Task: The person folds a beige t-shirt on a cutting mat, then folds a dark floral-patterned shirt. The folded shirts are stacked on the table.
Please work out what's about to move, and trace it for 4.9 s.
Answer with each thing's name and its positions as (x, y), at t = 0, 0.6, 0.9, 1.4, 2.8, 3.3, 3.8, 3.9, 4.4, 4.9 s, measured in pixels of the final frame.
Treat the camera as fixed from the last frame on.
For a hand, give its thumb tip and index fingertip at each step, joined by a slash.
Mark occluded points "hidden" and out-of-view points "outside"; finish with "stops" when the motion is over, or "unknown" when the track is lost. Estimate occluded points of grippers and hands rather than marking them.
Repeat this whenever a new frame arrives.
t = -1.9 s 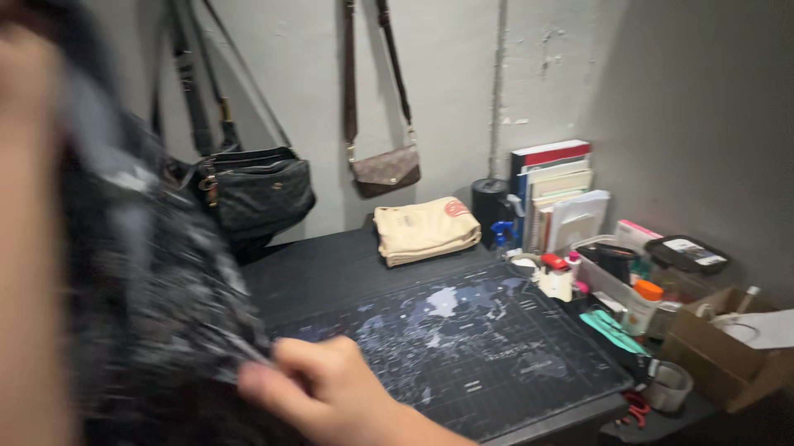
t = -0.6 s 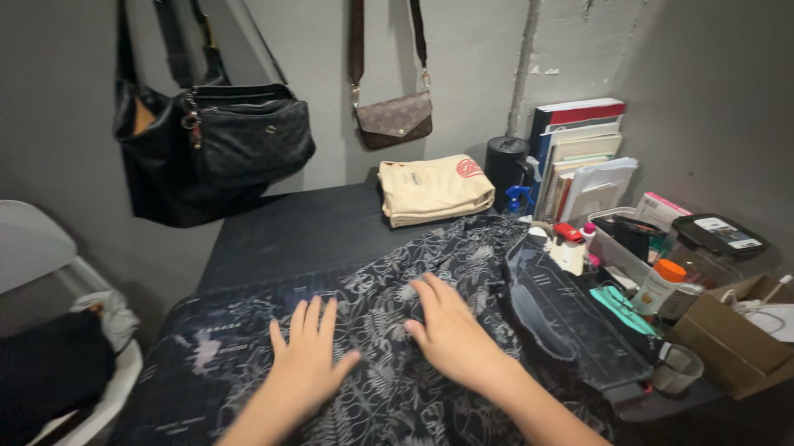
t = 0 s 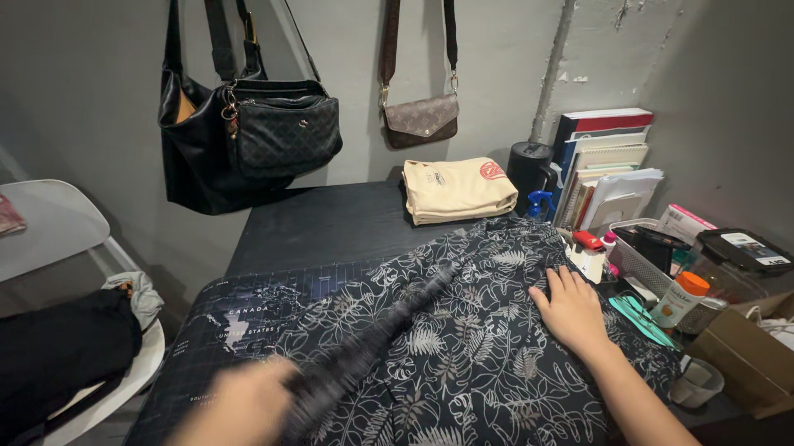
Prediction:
dark floral-patterned garment: (453, 341) (416, 310) (404, 298) (416, 298) (422, 299) (404, 293) (411, 290) (411, 294) (421, 311) (422, 318)
left hand: (269, 394)/(281, 376) (193, 246)/(192, 233) (182, 244)/(186, 231) (218, 273)/(202, 260) (140, 363)/(150, 364) (120, 322)/(159, 349) (185, 295)/(179, 317) (189, 289)/(184, 303) (169, 265)/(133, 252) (182, 275)/(151, 259)
right hand: (533, 291)/(554, 268) (528, 252)/(546, 246) (516, 236)/(512, 217) (527, 216)/(526, 204) (480, 251)/(494, 234) (167, 401)/(141, 391) (133, 412)/(129, 400) (136, 411)/(134, 404) (146, 406)/(149, 400) (149, 393)/(150, 387)

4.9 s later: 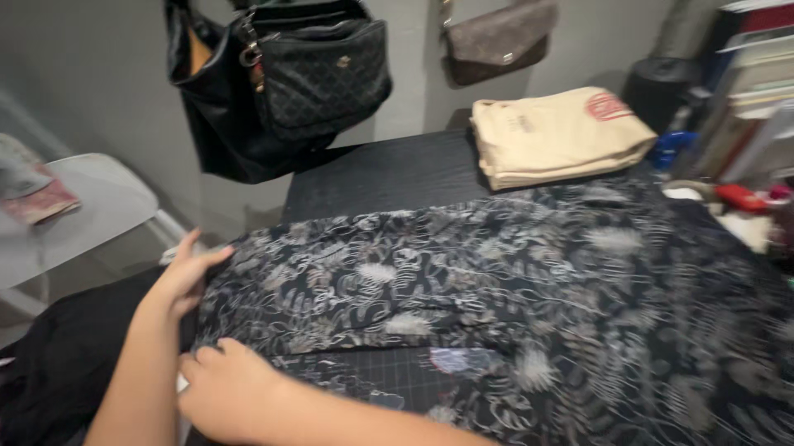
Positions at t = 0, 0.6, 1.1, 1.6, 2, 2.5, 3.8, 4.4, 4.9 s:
dark floral-patterned garment: (509, 304) (509, 292) (500, 299) (509, 300) (513, 292) (499, 291) (537, 300) (542, 349) (525, 309)
left hand: (228, 251)/(197, 230) (207, 332)/(194, 302) (179, 344)/(161, 299) (203, 332)/(191, 301) (223, 333)/(215, 290) (272, 244)/(267, 224) (597, 401)/(611, 386) (489, 391)/(500, 380) (553, 361)/(525, 359)
right hand: (198, 410)/(200, 397) (514, 320)/(504, 241) (513, 335)/(489, 243) (620, 192)/(637, 168) (679, 172)/(703, 157) (664, 171)/(681, 157) (484, 327)/(489, 304) (522, 380)/(509, 309) (500, 259)/(487, 228)

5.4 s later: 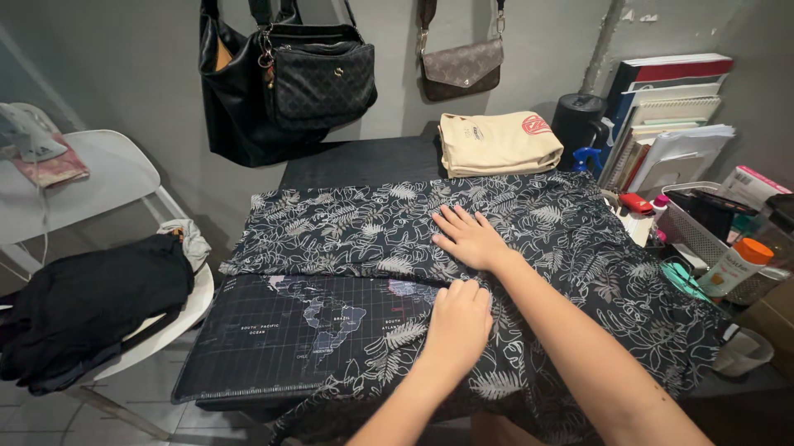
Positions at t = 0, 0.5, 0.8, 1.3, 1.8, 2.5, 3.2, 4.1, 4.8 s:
dark floral-patterned garment: (459, 264) (470, 267) (466, 267) (453, 273) (434, 293) (417, 289) (424, 295) (445, 305) (385, 208)
left hand: (488, 307)/(484, 304) (437, 279)/(441, 275) (434, 302)/(438, 295) (298, 415)/(272, 403) (207, 321)/(211, 306) (211, 299)/(206, 288) (256, 425)/(274, 401) (101, 443)/(123, 412) (93, 139)/(78, 127)
right hand: (437, 241)/(436, 213) (436, 239)/(436, 213) (438, 235)/(438, 209) (498, 290)/(484, 265) (510, 295)/(504, 270) (442, 273)/(434, 239) (697, 355)/(707, 337) outside (656, 235)/(688, 176)

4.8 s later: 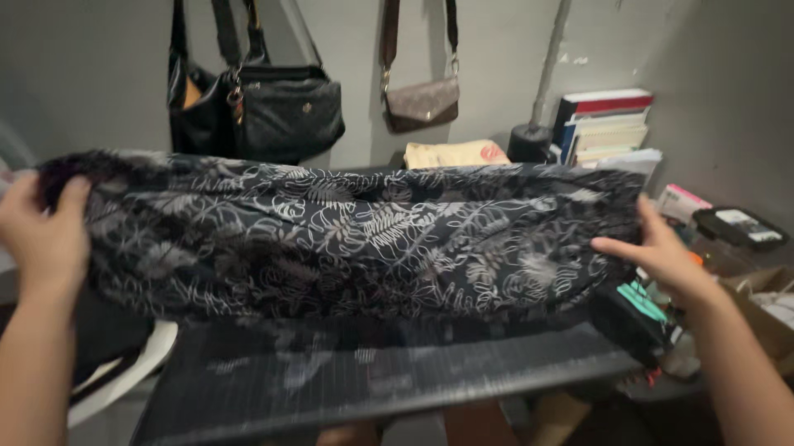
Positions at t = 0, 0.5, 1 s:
dark floral-patterned garment: (360, 235) (409, 264) (415, 269)
left hand: (80, 188)/(65, 177) (247, 226)/(227, 227) (237, 268)/(225, 236)
right hand: (598, 245)/(617, 192) (561, 244)/(581, 211) (566, 255)/(575, 223)

